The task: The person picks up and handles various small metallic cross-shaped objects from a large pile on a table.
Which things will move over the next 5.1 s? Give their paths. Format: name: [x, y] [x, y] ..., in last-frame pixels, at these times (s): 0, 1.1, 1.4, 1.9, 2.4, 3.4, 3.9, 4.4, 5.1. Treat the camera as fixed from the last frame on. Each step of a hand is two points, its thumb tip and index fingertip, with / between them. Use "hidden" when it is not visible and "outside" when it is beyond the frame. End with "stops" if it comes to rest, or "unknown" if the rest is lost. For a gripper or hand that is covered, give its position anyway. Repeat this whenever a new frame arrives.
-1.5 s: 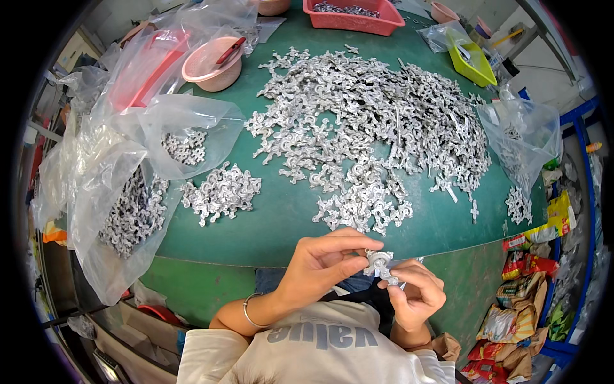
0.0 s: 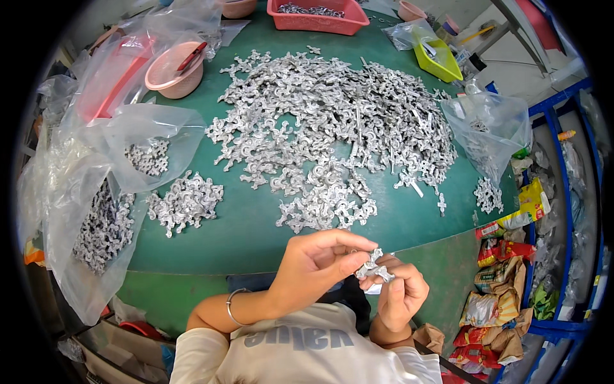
silver cross-shaped metal piece: [372, 268] [373, 274] [373, 273] [375, 275] [307, 232] hidden hidden hidden hidden
silver cross-shaped metal piece: hidden hidden hidden hidden hidden [346, 236] [347, 252] [351, 259] [193, 212]
left hand: [360, 257]/[371, 245] [363, 270]/[375, 257] [362, 270]/[374, 257] [364, 271]/[374, 259] [286, 226]/[294, 219] [326, 255]/[331, 229] [327, 261]/[333, 246] [317, 271]/[333, 260] [204, 227]/[208, 212]
right hand: [394, 280]/[378, 278] [380, 278]/[373, 274] [380, 280]/[374, 273] [381, 282]/[374, 275] [372, 250]/[365, 239] [357, 233]/[355, 214] [366, 242]/[358, 240] [365, 251]/[359, 244] [342, 244]/[351, 228]

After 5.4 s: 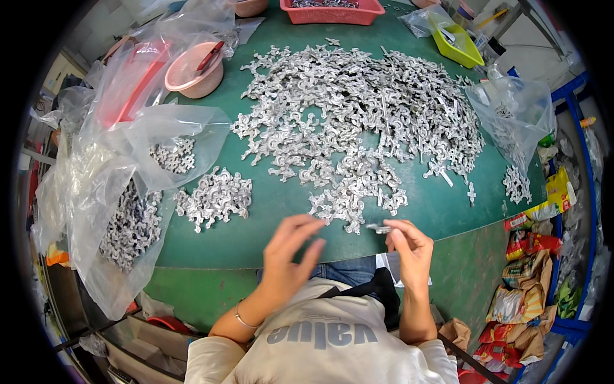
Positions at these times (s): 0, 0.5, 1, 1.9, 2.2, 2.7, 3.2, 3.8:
silver cross-shaped metal piece: [380, 228] [375, 250] [382, 258] stops
left hand: [316, 242]/[323, 223] [357, 262]/[361, 244] [364, 277]/[366, 258] [360, 265]/[368, 265] [360, 264]/[368, 266] [361, 262]/[369, 264] [362, 263]/[371, 252] [365, 278]/[370, 256]
right hand: [389, 234]/[386, 228] [391, 247]/[381, 244] [399, 256]/[391, 247] [403, 251]/[394, 249] [403, 248]/[393, 248] [406, 244]/[394, 246] [399, 253]/[396, 244] [400, 250]/[396, 243]

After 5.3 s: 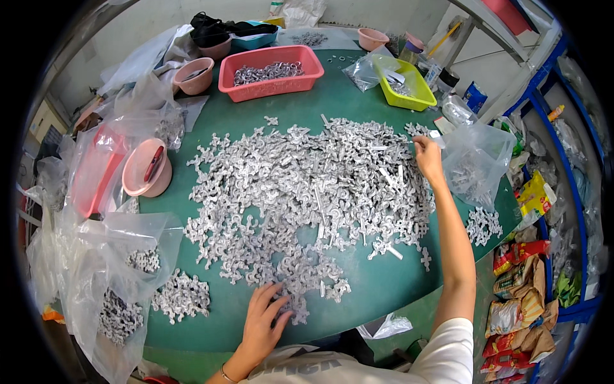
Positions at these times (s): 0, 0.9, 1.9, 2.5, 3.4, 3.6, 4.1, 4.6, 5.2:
silver cross-shaped metal piece: hidden hidden [323, 303] [324, 333] [287, 324] [304, 333] [315, 349] [317, 359] [316, 358]
left hand: [289, 315]/[287, 299] [305, 314]/[308, 292] [304, 332]/[297, 312] [304, 346]/[305, 337] [274, 339]/[271, 330] [286, 346]/[285, 338] [306, 368]/[300, 363] [322, 382]/[313, 374] [318, 380]/[311, 372]
right hand: [417, 143]/[416, 139] [356, 213]/[359, 192] [326, 308]/[328, 290] [336, 330]/[328, 319] [328, 276]/[328, 270] [330, 276]/[330, 271] [325, 346]/[313, 333] [324, 348]/[310, 341] [323, 347]/[310, 340]

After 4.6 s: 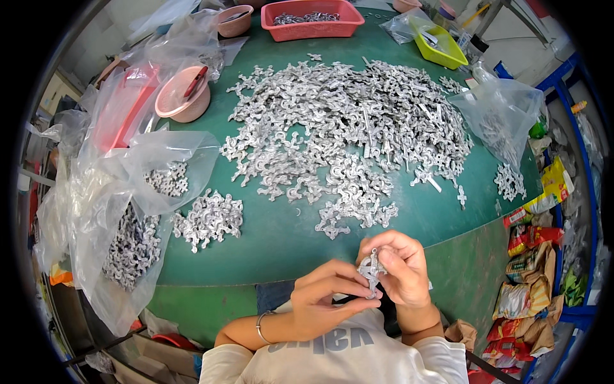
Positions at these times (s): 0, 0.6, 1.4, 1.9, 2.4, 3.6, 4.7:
silver cross-shaped metal piece: [372, 271] [371, 268] [363, 249] [219, 221] hidden hidden hidden
silver cross-shaped metal piece: hidden hidden hidden hidden [360, 230] [360, 250] [348, 244]
left hand: [374, 304]/[368, 290] [369, 301]/[364, 288] [328, 255]/[339, 257] [231, 229]/[227, 221] [336, 253]/[332, 223] [334, 254]/[345, 249] [337, 255]/[335, 226]
right hand: [381, 255]/[366, 246] [382, 252]/[367, 244] [380, 236]/[373, 241] [373, 195]/[379, 182] [373, 229]/[368, 225] [374, 239]/[366, 231] [366, 239]/[364, 228]

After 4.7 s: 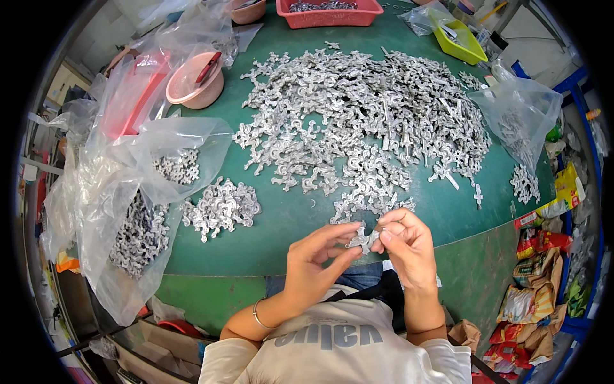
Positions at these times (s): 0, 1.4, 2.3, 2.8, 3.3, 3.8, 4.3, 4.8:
silver cross-shaped metal piece: [365, 240] [372, 246] [376, 250] [378, 257] [380, 274] [382, 261] hidden hidden
left hand: [353, 250]/[353, 220] [351, 252]/[360, 252] [354, 252]/[364, 256] [357, 253]/[364, 260] [371, 250]/[371, 269] [372, 255]/[374, 253] [356, 247]/[361, 235] [359, 252]/[364, 240]
right hand: [383, 236]/[382, 224] [395, 247]/[393, 249] [393, 261]/[397, 259] [386, 276]/[395, 267] [370, 306]/[384, 292] [369, 278]/[375, 248] [405, 190]/[409, 183] [413, 181]/[414, 178]

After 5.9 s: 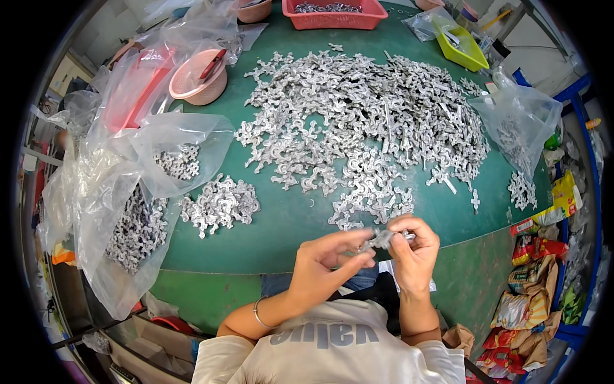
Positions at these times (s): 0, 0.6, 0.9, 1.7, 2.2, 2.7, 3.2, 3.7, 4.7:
silver cross-shaped metal piece: [408, 235] [407, 238] [407, 239] [403, 237] [402, 247] [397, 246] [387, 247] stops
silver cross-shaped metal piece: [380, 241] [380, 244] [380, 245] [375, 242] [371, 243] [369, 240] [348, 246] [349, 249] [359, 247]
left hand: [363, 257]/[367, 230] [359, 254]/[371, 254] [358, 253]/[371, 254] [356, 248]/[367, 256] [353, 248]/[361, 251] [347, 253]/[357, 239] [333, 261]/[337, 241] [341, 257]/[341, 244] [342, 255]/[344, 245]
right hand: [391, 235]/[391, 224] [395, 236]/[388, 229] [396, 236]/[389, 232] [386, 231]/[383, 236] [380, 240]/[383, 240] [378, 243]/[378, 231] [373, 245]/[373, 236] [365, 249]/[367, 245] [368, 250]/[365, 241]

